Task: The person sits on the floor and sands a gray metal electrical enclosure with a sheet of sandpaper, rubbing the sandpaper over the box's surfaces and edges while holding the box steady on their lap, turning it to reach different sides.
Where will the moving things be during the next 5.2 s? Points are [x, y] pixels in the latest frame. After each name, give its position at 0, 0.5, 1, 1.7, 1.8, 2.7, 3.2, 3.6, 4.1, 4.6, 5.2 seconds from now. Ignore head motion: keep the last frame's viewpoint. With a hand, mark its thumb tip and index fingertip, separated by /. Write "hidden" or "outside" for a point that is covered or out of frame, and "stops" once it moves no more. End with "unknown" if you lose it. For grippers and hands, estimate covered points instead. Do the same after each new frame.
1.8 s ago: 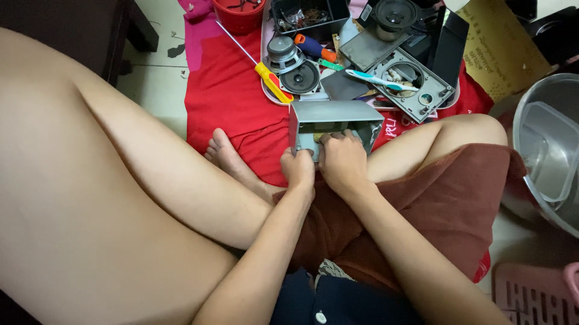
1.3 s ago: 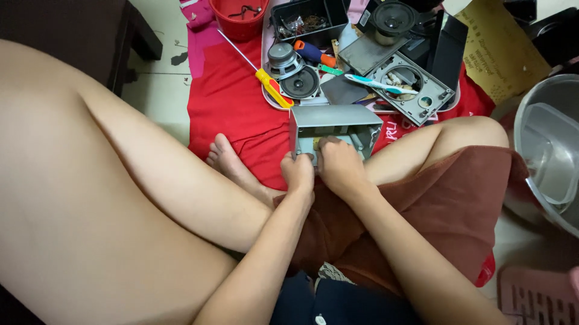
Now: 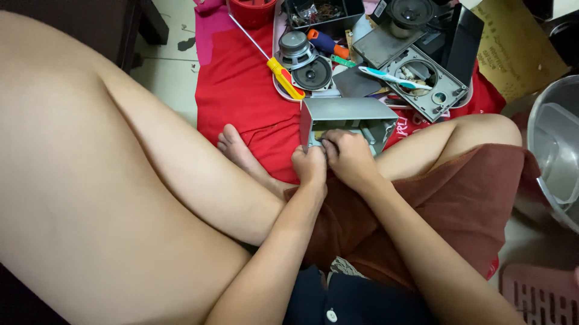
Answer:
left hand: [316, 150]/[319, 149] [315, 150]/[318, 148] [315, 150]/[317, 147] [318, 150]/[316, 148] [319, 151]/[316, 148] [318, 146]/[317, 144] [318, 143]/[317, 145] [318, 141]/[314, 146] [317, 139]/[314, 145] [323, 141]/[319, 146] [326, 139]/[321, 142]
right hand: [325, 144]/[325, 144] [328, 145]/[326, 141] [328, 145]/[324, 143] [331, 145]/[330, 147] [336, 145]/[334, 147] [326, 146]/[325, 147] [326, 148]/[323, 145] [339, 146]/[336, 146] [337, 148]/[330, 143] [333, 150]/[328, 144] [329, 149]/[326, 140]

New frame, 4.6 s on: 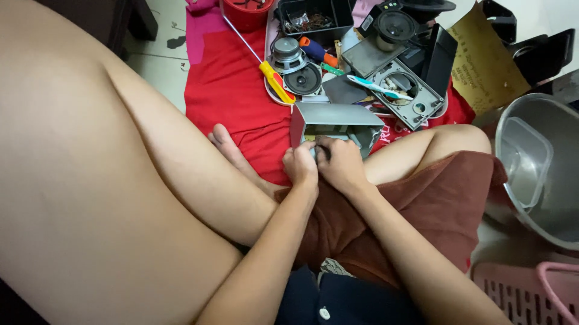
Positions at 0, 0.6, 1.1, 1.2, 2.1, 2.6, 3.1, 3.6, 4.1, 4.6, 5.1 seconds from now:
left hand: [311, 143]/[305, 148] [314, 141]/[308, 145] [312, 142]/[308, 145] [313, 149]/[311, 151] [303, 153]/[304, 151] stops
right hand: [321, 152]/[316, 146] [318, 151]/[314, 142] [314, 151]/[312, 146] [315, 151]/[312, 145] [317, 150]/[315, 145] [323, 148]/[321, 146] [327, 147]/[325, 145] [316, 147]/[313, 143] [310, 150]/[305, 148] [319, 151]/[318, 148] [329, 152]/[332, 152]

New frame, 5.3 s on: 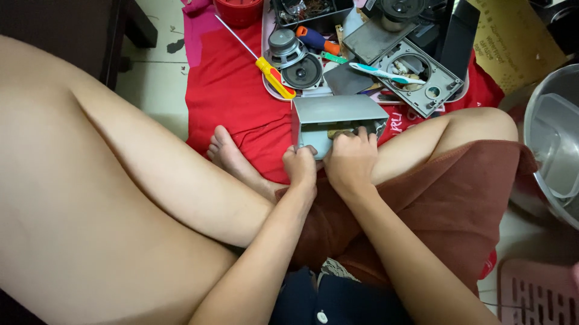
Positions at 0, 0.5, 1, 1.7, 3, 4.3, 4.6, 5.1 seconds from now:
small dark sandpaper piece: [334, 139] [315, 146] [316, 147] [332, 139] [325, 144] [315, 148] [325, 141] [332, 134]
left hand: [313, 149]/[310, 148] [308, 151]/[311, 147] [307, 150]/[309, 149] [309, 150]/[306, 148] [308, 150]/[308, 150] [308, 152]/[309, 149] [311, 142]/[305, 143] [290, 125]/[302, 125]
right hand: [337, 147]/[337, 145] [316, 150]/[309, 147] [316, 150]/[310, 147] [336, 145]/[332, 141] [326, 146]/[323, 145] [314, 150]/[312, 152] [336, 158]/[331, 141] [340, 143]/[342, 136]

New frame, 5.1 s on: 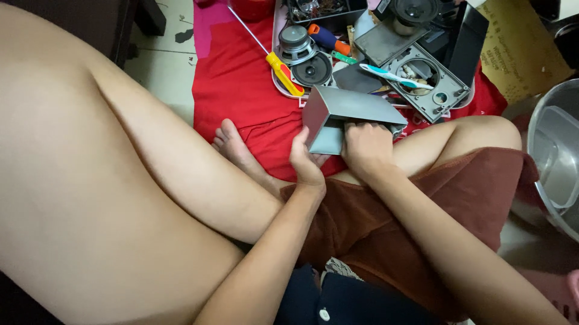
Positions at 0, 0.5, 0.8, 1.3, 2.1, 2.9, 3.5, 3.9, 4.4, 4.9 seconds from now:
small dark sandpaper piece: [345, 135] [333, 136] [328, 140] [334, 140] [339, 142] [333, 136] [324, 145] [344, 138] [323, 145] [342, 138]
right hand: [352, 145]/[354, 138] [339, 142]/[335, 141] [334, 144]/[331, 145] [342, 150]/[338, 142] [345, 152]/[342, 140] [342, 144]/[340, 139] [329, 148]/[325, 146] [351, 147]/[352, 145] [330, 148]/[322, 147] [345, 152]/[351, 140]

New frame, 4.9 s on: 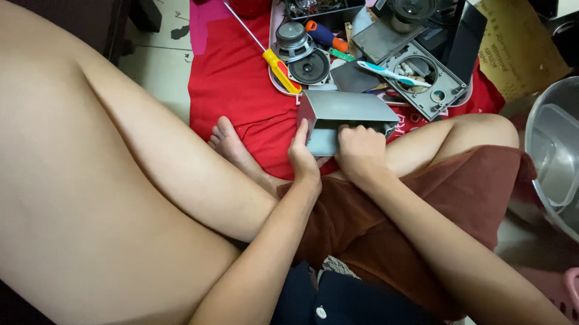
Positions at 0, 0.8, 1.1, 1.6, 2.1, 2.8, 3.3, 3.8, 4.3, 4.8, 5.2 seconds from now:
small dark sandpaper piece: [339, 135] [343, 133] [343, 132] [321, 142] [321, 141] [320, 141] [334, 134] [328, 135] [341, 133] [327, 131] [329, 127]
right hand: [343, 149]/[348, 137] [344, 143]/[352, 143] [345, 143]/[352, 144] [327, 147]/[327, 149] [327, 146]/[326, 145] [327, 147]/[321, 141] [339, 142]/[343, 140] [334, 142]/[333, 140] [340, 146]/[350, 144] [338, 135]/[333, 127] [341, 128]/[344, 122]

